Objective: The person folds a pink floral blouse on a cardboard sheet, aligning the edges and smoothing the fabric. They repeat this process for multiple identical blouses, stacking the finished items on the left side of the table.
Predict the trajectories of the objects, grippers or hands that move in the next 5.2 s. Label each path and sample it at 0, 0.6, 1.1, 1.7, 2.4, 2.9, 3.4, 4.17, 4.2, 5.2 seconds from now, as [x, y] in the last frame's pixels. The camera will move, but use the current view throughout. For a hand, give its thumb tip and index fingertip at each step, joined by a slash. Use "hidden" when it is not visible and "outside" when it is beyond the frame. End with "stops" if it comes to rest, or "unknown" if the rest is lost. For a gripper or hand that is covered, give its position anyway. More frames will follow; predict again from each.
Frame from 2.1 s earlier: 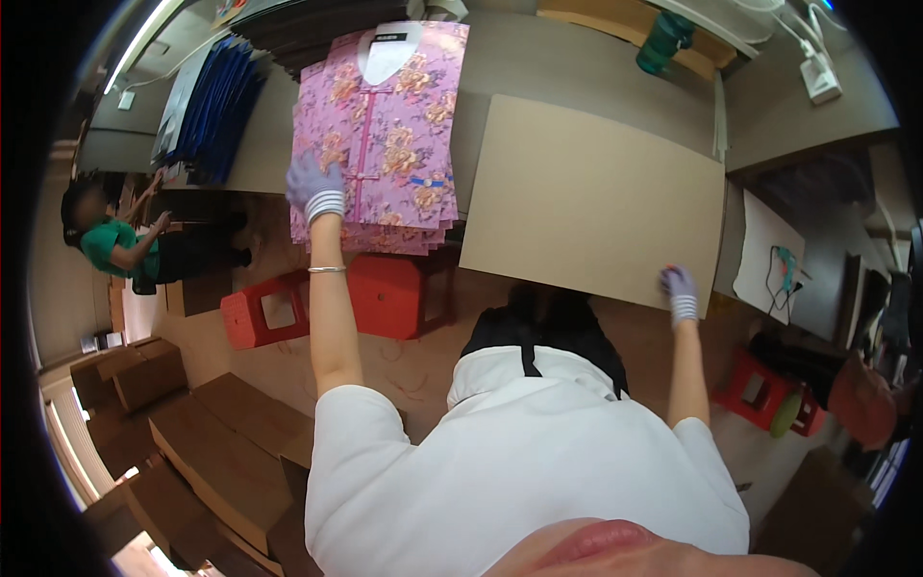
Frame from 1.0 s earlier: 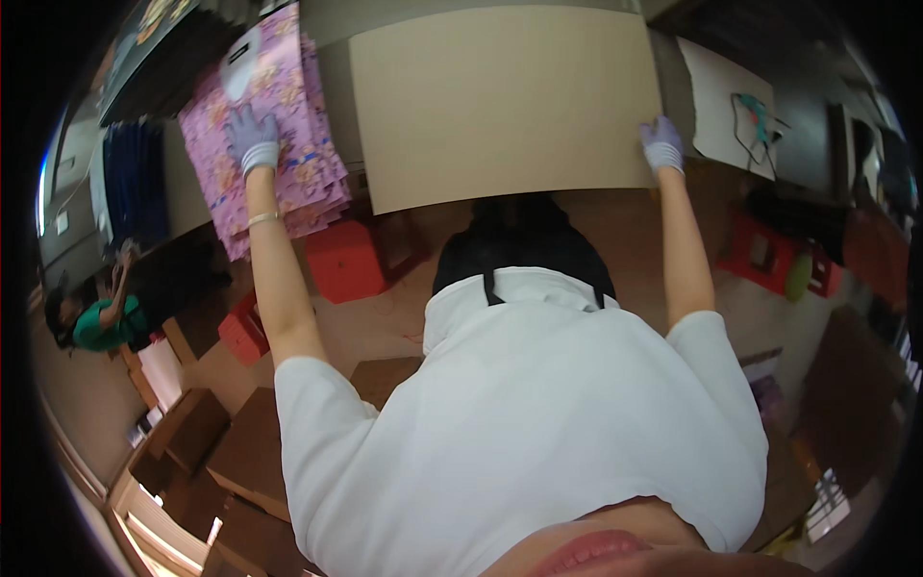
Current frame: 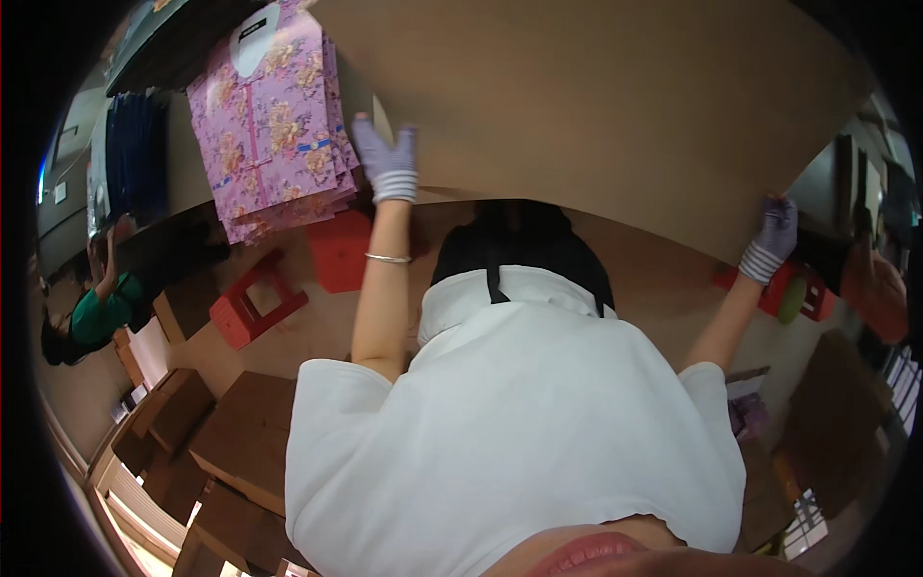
pink floral paper blouse: [591, 94] [538, 96] [523, 96] [524, 91] [521, 95] [535, 110] [534, 113] [535, 114] [534, 115] [539, 90]
left hand: [409, 130]/[368, 114] [492, 106]/[479, 75] [447, 111]/[432, 87] [406, 108]/[400, 89] [499, 73]/[486, 41] [529, 129]/[525, 97] [532, 147]/[530, 114] [531, 149]/[531, 115] [531, 149]/[531, 114] [525, 169]/[543, 130]
right hand: [771, 193]/[769, 184] [583, 107]/[588, 86] [627, 96]/[636, 74] [686, 107]/[666, 95] [566, 121]/[565, 106] [545, 136]/[551, 125] [546, 135]/[551, 125] [547, 135]/[552, 126] [546, 135]/[552, 126] [544, 188]/[557, 163]

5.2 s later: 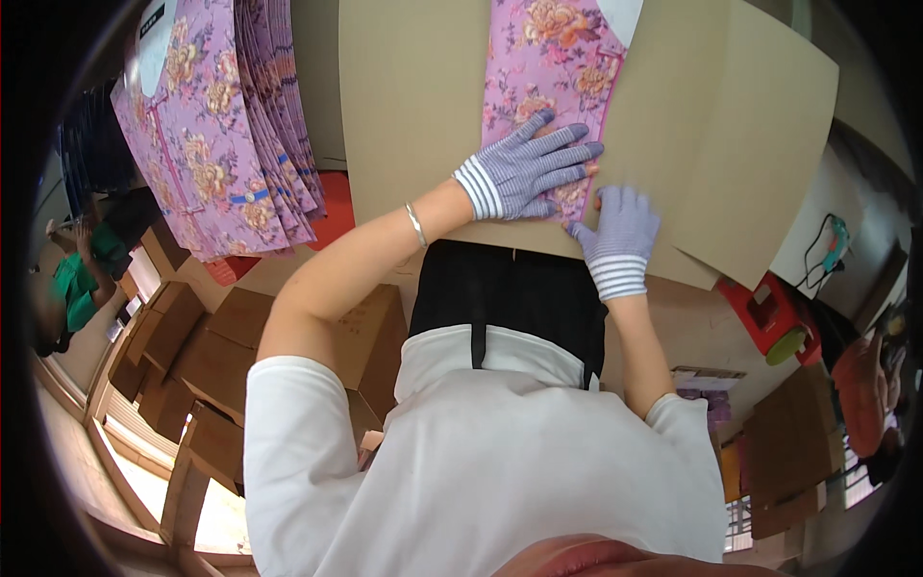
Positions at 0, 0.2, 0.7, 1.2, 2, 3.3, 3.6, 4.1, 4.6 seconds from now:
pink floral paper blouse: [606, 94] [599, 94] [595, 92] [599, 90] [580, 111] [601, 124] [601, 120] [597, 109] [602, 102]
left hand: [554, 206]/[594, 162] [571, 109]/[612, 62] outside [563, 268]/[577, 211] [399, 201]/[392, 172] [510, 242]/[526, 215] [514, 235]/[528, 217] [477, 68]/[504, 68] [478, 260]/[485, 268]
right hand: [573, 227]/[599, 202] [569, 234]/[594, 207] [571, 229]/[596, 204] [607, 205]/[610, 182] [573, 231]/[551, 195] [589, 189]/[604, 179] [590, 188]/[607, 174] [590, 189]/[616, 167] [591, 187]/[616, 165]

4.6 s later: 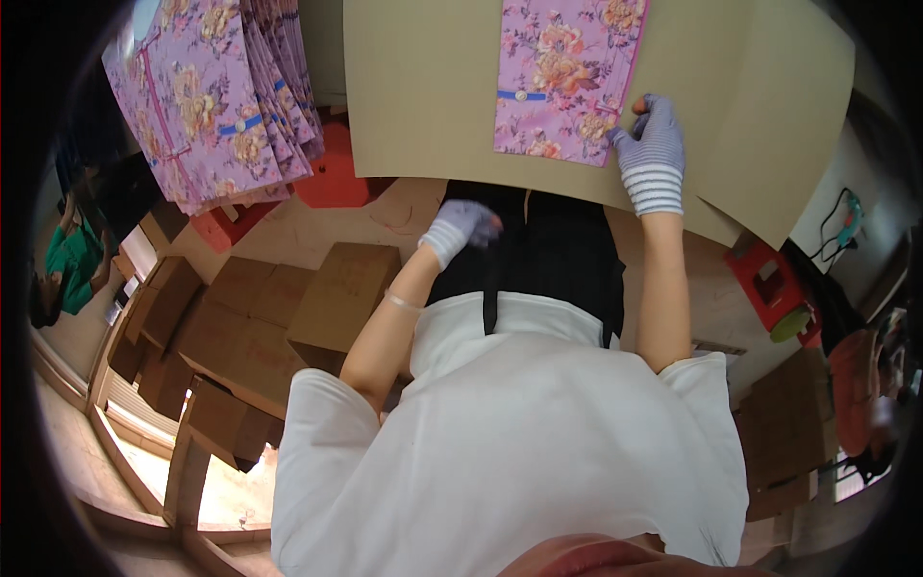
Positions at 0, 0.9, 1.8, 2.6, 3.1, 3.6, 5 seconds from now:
left hand: [486, 207]/[493, 216] outside [482, 174]/[506, 174] [597, 56]/[623, 21] [597, 53]/[618, 21] [585, 47]/[607, 11] [587, 53]/[608, 21]
right hand: [611, 132]/[637, 110] [608, 138]/[629, 114] [615, 127]/[641, 107] [753, 149]/[769, 141] [783, 82]/[782, 60] [646, 27]/[692, 7] [639, 1]/outside

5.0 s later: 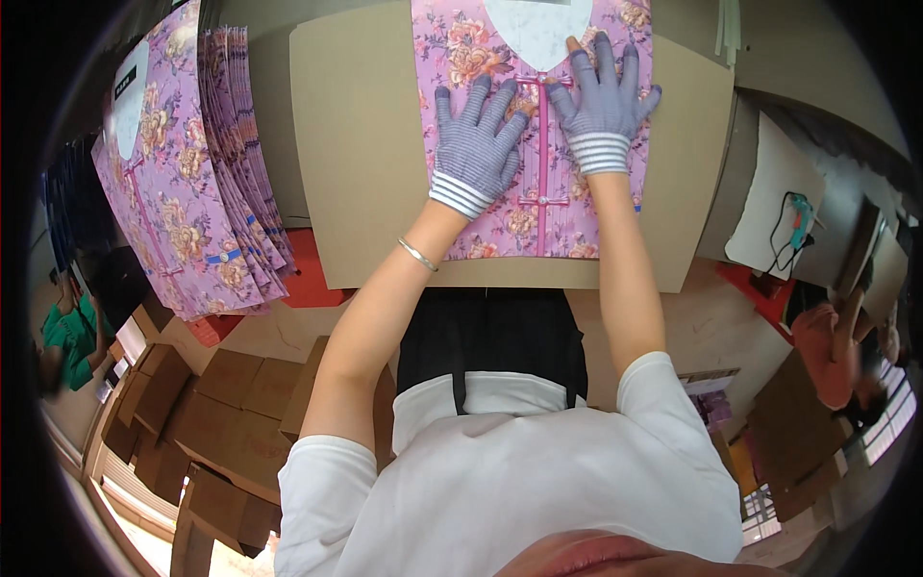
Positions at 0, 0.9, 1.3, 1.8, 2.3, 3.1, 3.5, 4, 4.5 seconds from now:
pink floral paper blouse: [542, 118] [544, 118] [539, 118] [532, 127] [529, 117] [528, 158] [439, 162] [177, 175] [154, 198]
pink floral paper blouse: [363, 144] [363, 144] [363, 144] [363, 144] [363, 144] [363, 144] [363, 144] [363, 144] [541, 141]
left hand: [509, 149]/[522, 113] [512, 148]/[527, 111] [516, 152]/[540, 115] [511, 157]/[537, 123] [505, 150]/[531, 116] [408, 209]/[396, 177] [319, 268]/[281, 244] [137, 245]/[118, 243] [446, 215]/[432, 174]
right hand: [550, 83]/[575, 44] [558, 69]/[580, 32] [557, 134]/[566, 89] outside [558, 273]/[558, 231] [664, 84]/[669, 67] [589, 196]/[579, 164] [646, 171]/[657, 147] [710, 218]/[741, 207]

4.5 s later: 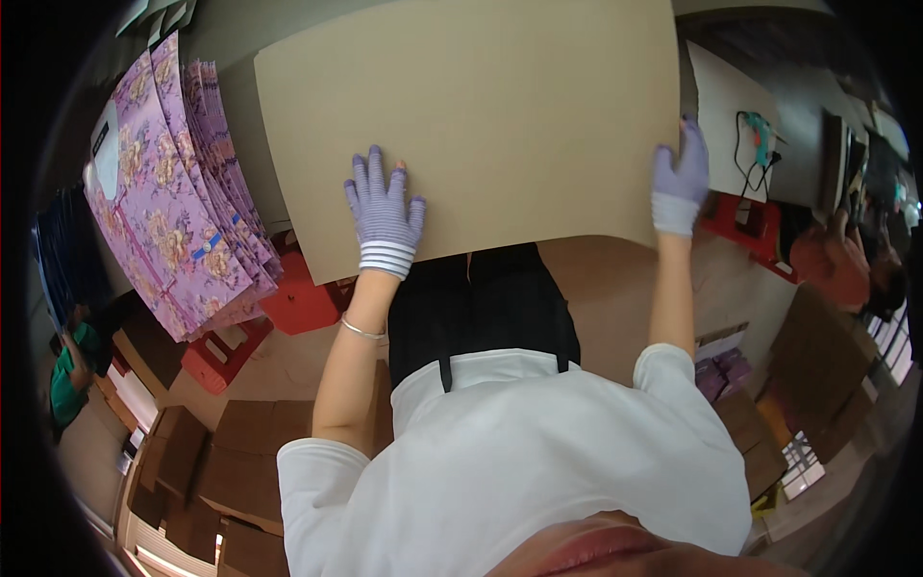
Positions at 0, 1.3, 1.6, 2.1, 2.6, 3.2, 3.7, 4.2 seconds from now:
pink floral paper blouse: [483, 115] [467, 128] [469, 122] [476, 121] [469, 134] stops
left hand: [411, 199]/[390, 165] [343, 160]/[342, 124] [446, 137]/[413, 99] [325, 113]/[315, 76] [451, 111]/[430, 72] [457, 143]/[446, 108] stops
right hand: [659, 144]/[686, 127] [585, 115]/[594, 81] [511, 112]/[528, 77] [681, 102]/[692, 77] [483, 186]/[494, 128] [486, 190]/[496, 130] [475, 195]/[488, 131] [475, 188]/[484, 130]

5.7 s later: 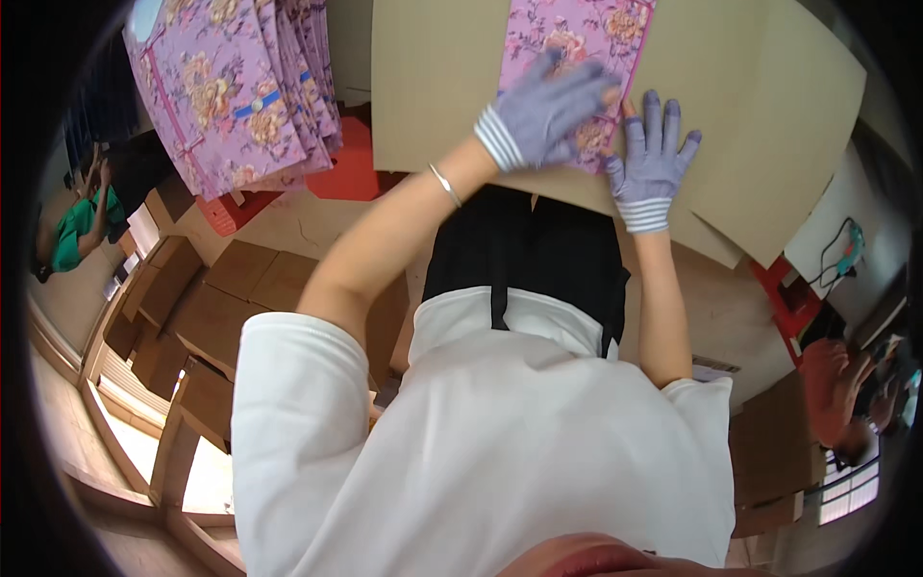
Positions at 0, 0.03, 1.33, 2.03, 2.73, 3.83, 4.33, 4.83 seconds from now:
pink floral paper blouse: [627, 61] [628, 59] [632, 58] [633, 46] stops
left hand: [585, 127]/[616, 78] [582, 153]/[612, 106] [599, 48]/[604, 1] [603, 61]/[617, 30] [603, 61]/[612, 32] [602, 75]/[625, 52] [597, 73]/[627, 51] [605, 63]/[634, 39]
right hand: [598, 150]/[625, 106] [600, 147]/[626, 104] [833, 135]/[815, 100] [665, 44]/[698, 23] [655, 13]/outside [650, 140]/[651, 99] unknown

